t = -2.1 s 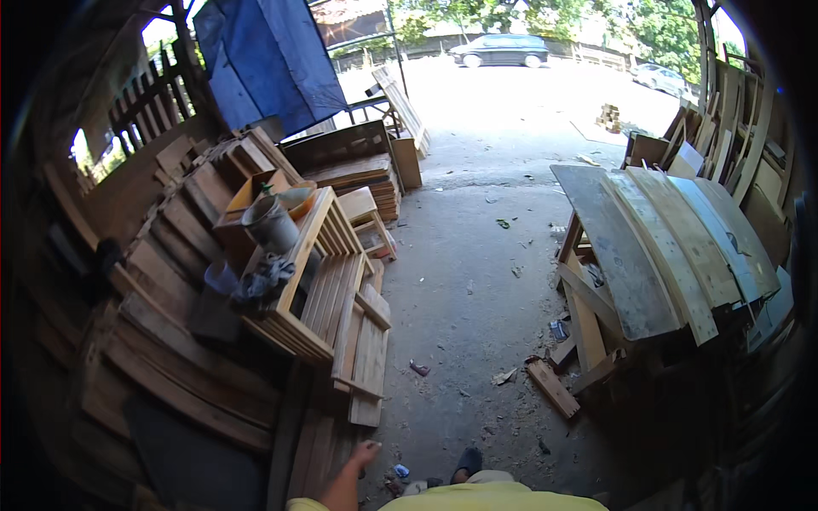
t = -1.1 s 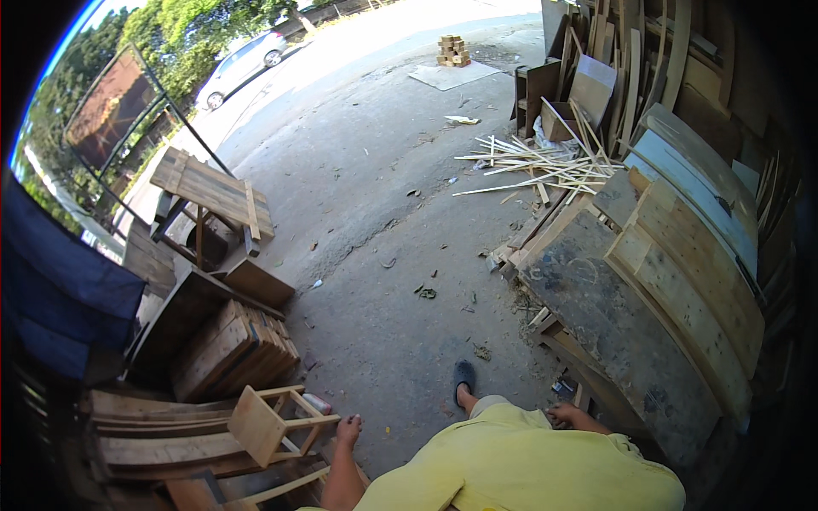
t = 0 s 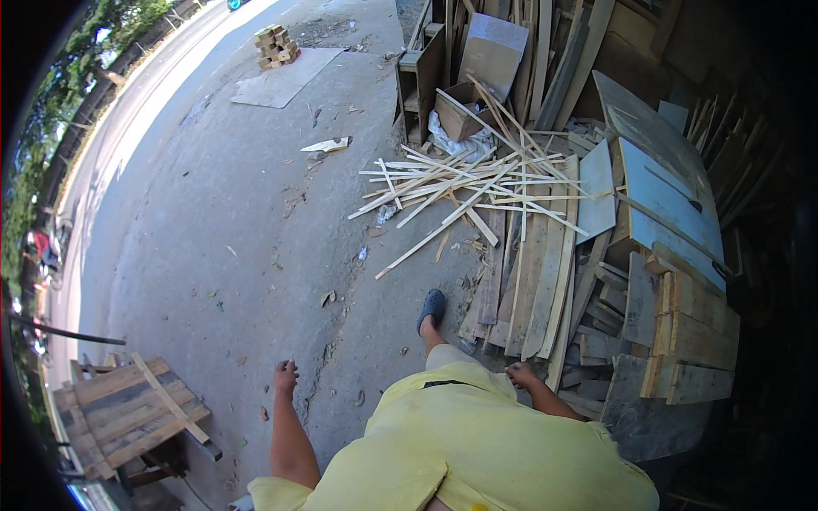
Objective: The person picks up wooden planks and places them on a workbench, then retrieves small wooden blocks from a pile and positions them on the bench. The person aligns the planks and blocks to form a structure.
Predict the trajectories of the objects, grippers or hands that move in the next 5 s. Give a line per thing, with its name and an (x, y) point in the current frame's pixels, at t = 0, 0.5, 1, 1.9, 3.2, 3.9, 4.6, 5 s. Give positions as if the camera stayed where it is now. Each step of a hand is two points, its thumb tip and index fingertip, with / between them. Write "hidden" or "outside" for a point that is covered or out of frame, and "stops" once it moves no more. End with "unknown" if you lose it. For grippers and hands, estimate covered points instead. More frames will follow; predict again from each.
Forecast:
left hand: (292, 362)/(293, 363) (324, 270)/(323, 276) (297, 172)/(297, 178) (280, 92)/(279, 99) (291, 70)/(291, 74) (297, 69)/(297, 73) (296, 80)/(295, 84) (325, 76)/(324, 81)
right hand: (505, 370)/(508, 371) (512, 205)/(513, 210) (457, 162)/(460, 168) (380, 61)/(383, 66) (383, 81)/(386, 88) (383, 92)/(386, 99) (368, 97)/(368, 106) (384, 112)/(383, 123)

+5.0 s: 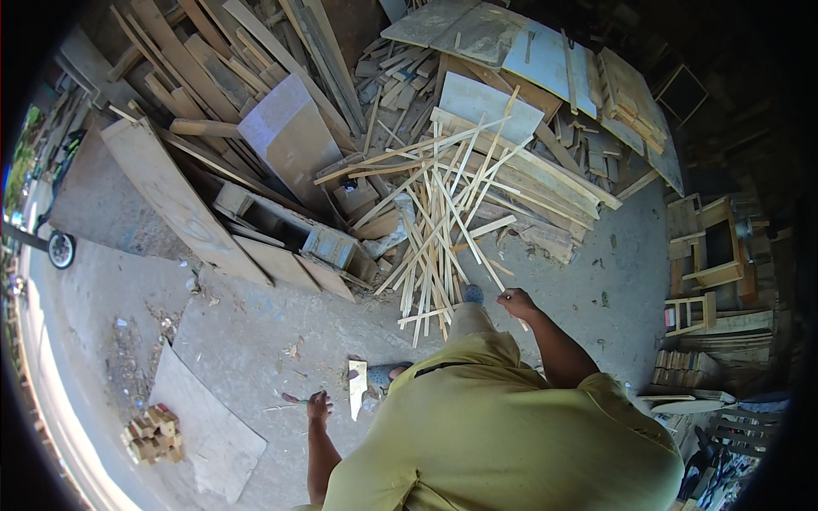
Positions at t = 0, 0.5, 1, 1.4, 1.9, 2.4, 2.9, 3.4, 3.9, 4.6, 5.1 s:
long narrow wooden stick: hidden (373, 121) (373, 121) (373, 121) (373, 121) (373, 121) (373, 121) (373, 121) (373, 121) (372, 104) (364, 76)
left hand: (325, 393)/(324, 393) (391, 328)/(387, 331) (404, 262)/(400, 273) (397, 139)/(396, 143) (409, 247)/(404, 256) (386, 168)/(383, 174) (379, 144)/(381, 151) (380, 149)/(377, 153) (375, 152)/(364, 152) (366, 137)/(363, 138) (355, 113)/(350, 114)
right hand: (496, 301)/(502, 304) (559, 242)/(561, 248) (548, 210)/(548, 216) (555, 195)/(556, 201) (540, 159)/(539, 163) (461, 58)/(464, 59) (444, 57)/(453, 50) (445, 55)/(457, 51) (451, 51)/(461, 47) (446, 52)/(458, 50) (442, 57)/(452, 50)

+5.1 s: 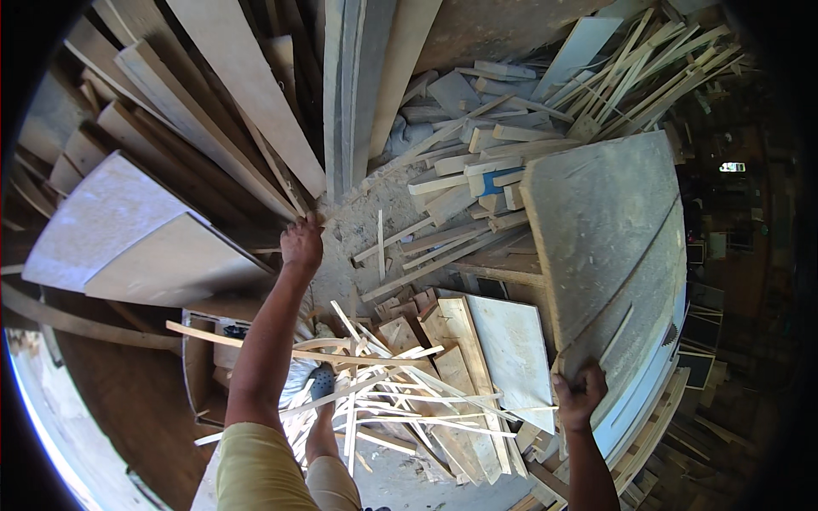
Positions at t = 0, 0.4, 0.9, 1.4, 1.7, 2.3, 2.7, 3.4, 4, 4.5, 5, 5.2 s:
long narrow wooden stick: (406, 156) (364, 208) (366, 297) (378, 299) (381, 297) (382, 284) (379, 265) (464, 264) (516, 254) (505, 237) (507, 234) (504, 240)
left hand: (316, 230)/(308, 223) (270, 338)/(259, 331) (329, 430)/(323, 438) (335, 433)/(324, 432) (349, 442)/(328, 432) (344, 434)/(325, 415) (353, 400)/(337, 399) (378, 363)/(369, 360) (435, 310)/(434, 308) (456, 280)/(455, 275) (443, 287)/(441, 267) (437, 294)/(435, 275)
right hand: (553, 375)/(580, 386) (549, 372)/(576, 382) (553, 367)/(577, 376) (553, 367)/(577, 375) (552, 367)/(576, 374) (554, 366)/(579, 375) (552, 366)/(577, 374) (564, 369)/(584, 381) (565, 379)/(584, 385) (564, 386)/(584, 387) (574, 391)/(592, 388) (575, 392)/(594, 389)

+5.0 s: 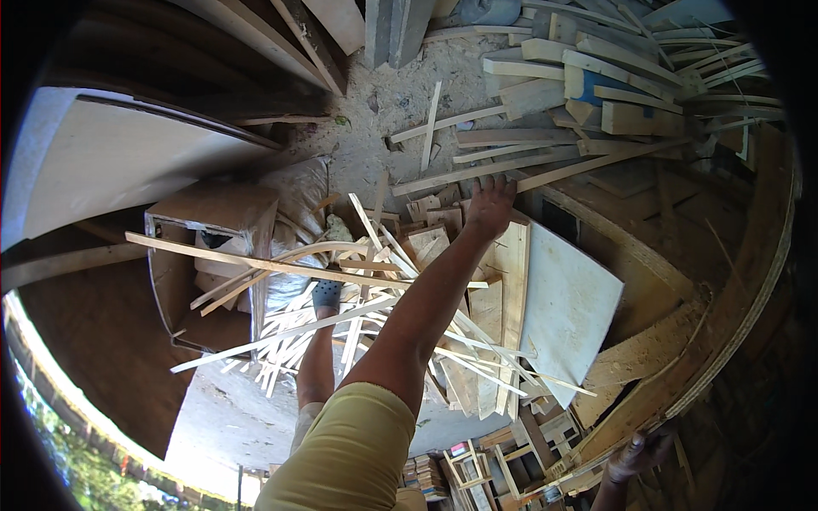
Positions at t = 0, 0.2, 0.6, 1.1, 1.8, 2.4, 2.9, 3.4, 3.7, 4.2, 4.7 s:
long narrow wooden stick: (598, 162) (591, 168) (556, 167) (556, 167) (556, 167) (556, 167) (556, 167) (556, 167) (556, 167) hidden hidden
small wooden blocks: hidden hidden hidden hidden hidden (446, 152) (429, 158) (450, 297) (346, 361) hidden hidden
left hand: (507, 205)/(511, 179) (496, 212)/(500, 186) (475, 245)/(474, 229) (423, 194)/(416, 177) (432, 154)/(432, 151) (443, 149)/(445, 147) (431, 154)/(435, 152) (459, 309)/(457, 308) (353, 359)/(356, 363) (256, 411)/(255, 406) (281, 463)/(276, 457)
right hand: (636, 439)/(649, 430) (636, 439)/(648, 431) (637, 440)/(651, 429) (645, 457)/(661, 437) (660, 429)/(671, 419) (658, 422)/(667, 413) (656, 434)/(666, 422) (646, 421)/(649, 429) (660, 394)/(663, 406) (564, 491)/(573, 480) (465, 488)/(468, 482)

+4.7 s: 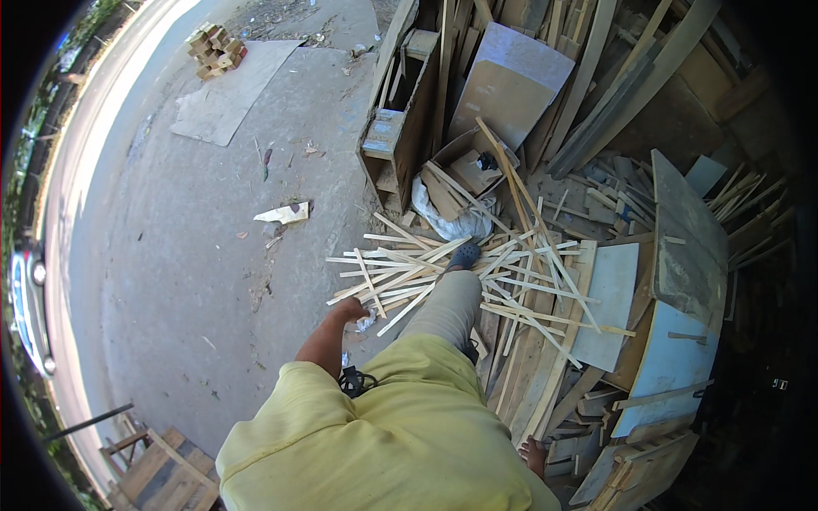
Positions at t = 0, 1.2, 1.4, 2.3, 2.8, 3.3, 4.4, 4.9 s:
small wooden blocks: hidden hidden hidden hidden outside outside outside (682, 494)
left hand: (368, 317)/(358, 315) (335, 350)/(333, 348) (373, 369)/(370, 366) outside outside outside outside (685, 491)/(683, 493)
right hand: (530, 437)/(527, 441) outside outside outside outside outside outside outside

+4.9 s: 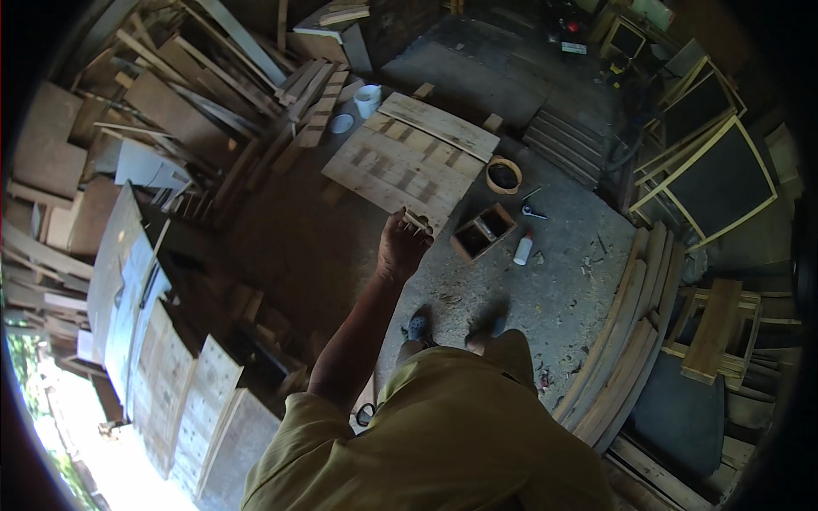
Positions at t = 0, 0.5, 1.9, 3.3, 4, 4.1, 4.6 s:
small wooden blocks: (417, 224) (554, 140) (546, 116) (462, 71) (508, 88) (513, 94) (507, 137)
left hand: (403, 213)/(416, 218) (545, 132)/(554, 135) (545, 111)/(545, 115) (464, 70)/(465, 73) (508, 86)/(507, 90) (512, 92)/(511, 96) (506, 136)/(508, 140)
right hand: (549, 393)/(548, 393) (620, 332)/(616, 339) (639, 99)/(639, 105) (462, 36)/(465, 38) (435, 52)/(434, 54) (439, 53)/(439, 55) (418, 81)/(413, 82)

